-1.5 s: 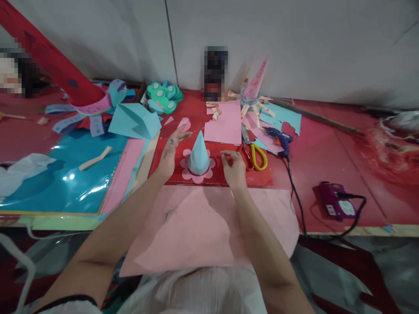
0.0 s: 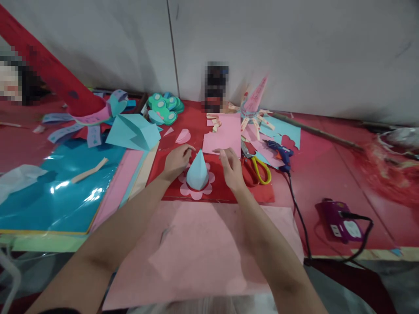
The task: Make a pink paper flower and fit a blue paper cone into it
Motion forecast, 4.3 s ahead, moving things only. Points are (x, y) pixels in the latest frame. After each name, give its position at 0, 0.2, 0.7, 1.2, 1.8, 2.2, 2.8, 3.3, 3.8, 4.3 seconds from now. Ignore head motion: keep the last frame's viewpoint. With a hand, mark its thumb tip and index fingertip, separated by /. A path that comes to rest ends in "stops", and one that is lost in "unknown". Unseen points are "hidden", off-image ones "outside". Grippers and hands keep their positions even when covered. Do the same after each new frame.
light blue paper cone: (198, 172) (198, 172) (232, 154) (227, 153) (229, 151) (232, 152) (237, 152) (236, 152) (235, 153) (230, 152)
pink paper flower ring: (196, 183) (196, 183) (196, 183) (197, 180) (198, 178) (201, 169) (199, 158) (197, 151) (201, 149) (204, 130)
left hand: (189, 151)/(195, 151) (190, 151)/(196, 152) (190, 151)/(197, 151) (203, 153)/(202, 155) (200, 160)/(200, 158) (194, 152)/(193, 154) (188, 144)/(187, 149) (185, 144)/(185, 140) (187, 150)/(194, 149) (197, 140)/(198, 129)
right hand: (223, 154)/(213, 154) (209, 171)/(208, 145) (238, 147)/(230, 146) (223, 153)/(225, 147) (232, 150)/(230, 143) (236, 150)/(233, 143) (240, 149)/(238, 143) (239, 149)/(237, 144) (237, 150)/(235, 143) (233, 150)/(234, 141)

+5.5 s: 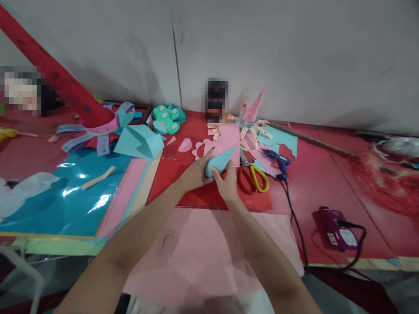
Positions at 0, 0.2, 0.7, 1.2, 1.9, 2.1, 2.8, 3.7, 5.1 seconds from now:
light blue paper cone: (219, 161) (214, 159) (210, 155) (207, 156) (198, 151) (199, 152) (202, 151) (200, 151) (194, 97)
scissors with red and yellow handles: (249, 171) (249, 171) (249, 167) (248, 168) (247, 158) (246, 158) (242, 164) (239, 162) (218, 173)
left hand: (216, 178)/(215, 149) (215, 172)/(209, 144) (213, 171)/(203, 142) (211, 170)/(201, 141) (208, 165)/(192, 144) (208, 166)/(194, 143) (208, 161)/(196, 141) (209, 161)/(198, 142) (210, 103)/(192, 91)
right hand: (213, 167)/(218, 162) (213, 167)/(218, 158) (251, 169)/(246, 165) (248, 179)/(253, 176) (245, 175)/(248, 176) (242, 174)/(248, 176) (229, 169)/(234, 180) (231, 163)/(229, 175) (209, 179)/(217, 187)

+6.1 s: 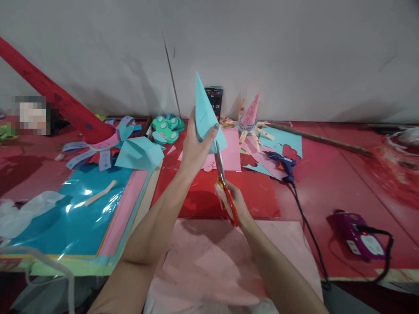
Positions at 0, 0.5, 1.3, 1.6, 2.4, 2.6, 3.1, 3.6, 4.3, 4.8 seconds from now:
light blue paper cone: (207, 117) (208, 118) (207, 117) (201, 113) (209, 122) (209, 121) (210, 122) (207, 123) (191, 120) (204, 124)
left hand: (219, 125)/(204, 108) (219, 126)/(205, 107) (217, 125)/(203, 107) (209, 120)/(197, 104) (210, 128)/(206, 111) (211, 129)/(207, 112) (212, 131)/(212, 123) (216, 125)/(208, 124) (197, 119)/(193, 117) (211, 128)/(208, 123)

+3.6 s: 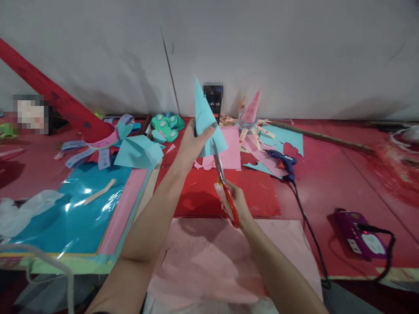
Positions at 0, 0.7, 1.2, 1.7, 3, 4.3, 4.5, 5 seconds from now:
light blue paper cone: (206, 120) (190, 117) (203, 122) (206, 122) (191, 121) (202, 123) stops
left hand: (215, 122)/(208, 122) (196, 116)/(192, 115) (210, 125)/(207, 121) (211, 127)/(209, 122) (193, 113)/(188, 113) (206, 119)/(201, 117) (206, 120)/(201, 117) (211, 119)/(201, 117)

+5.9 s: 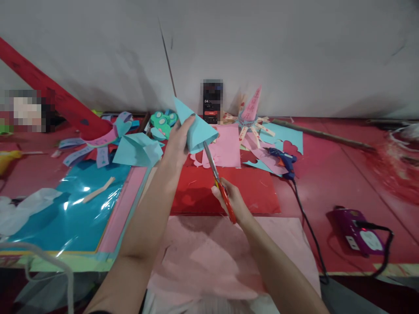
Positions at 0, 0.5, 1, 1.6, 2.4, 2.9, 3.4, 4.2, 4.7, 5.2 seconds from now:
left hand: (193, 114)/(192, 119) (197, 114)/(191, 116) (202, 116)/(195, 114) (204, 118)/(197, 111) (202, 118)/(196, 114) (184, 112)/(185, 115) (197, 118)/(196, 118) (202, 120)/(198, 114) stops

